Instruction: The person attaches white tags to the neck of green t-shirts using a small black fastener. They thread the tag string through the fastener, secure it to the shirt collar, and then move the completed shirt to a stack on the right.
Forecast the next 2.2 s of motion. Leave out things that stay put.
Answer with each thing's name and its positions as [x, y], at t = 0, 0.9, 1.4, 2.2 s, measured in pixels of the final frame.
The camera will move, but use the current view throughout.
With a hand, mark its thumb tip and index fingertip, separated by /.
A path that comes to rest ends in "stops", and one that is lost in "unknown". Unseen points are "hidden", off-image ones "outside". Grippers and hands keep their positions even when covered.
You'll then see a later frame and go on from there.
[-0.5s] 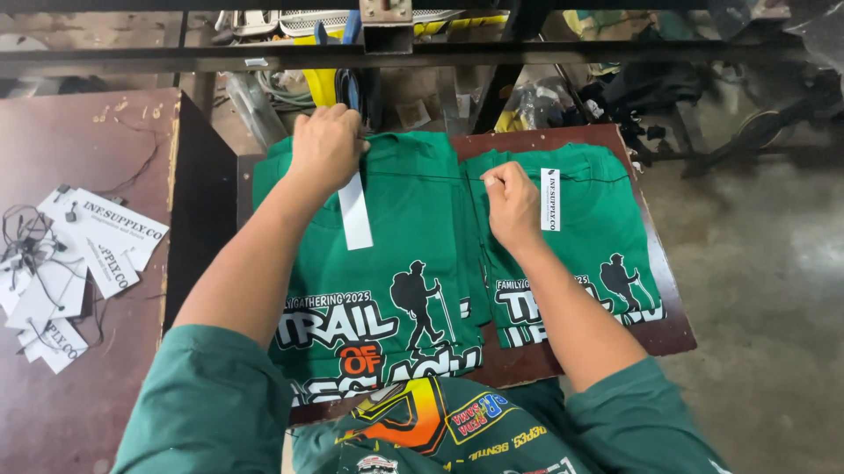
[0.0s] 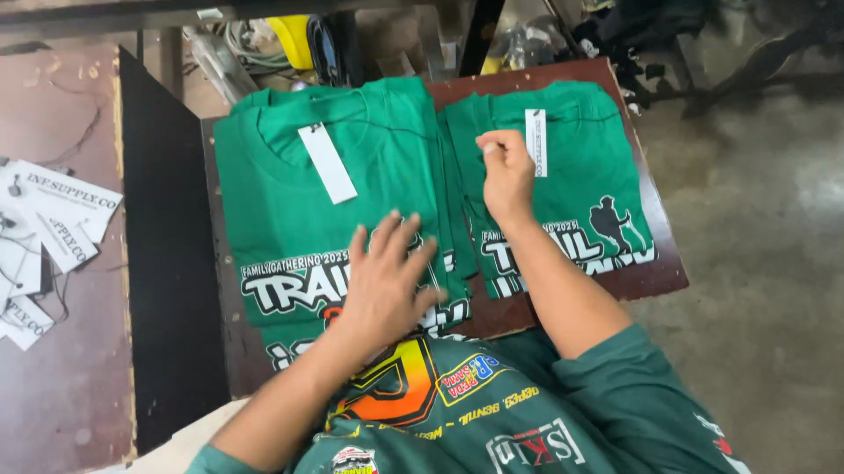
green printed t-shirt with white tag: [338, 204] [329, 212] [341, 215] [561, 167]
left hand: [446, 296]/[434, 244] [396, 289]/[402, 283] [324, 309]/[323, 271] [518, 249]/[552, 214]
right hand: [492, 147]/[482, 141] [405, 145]/[421, 102] [400, 167]/[419, 115] [624, 116]/[647, 63]

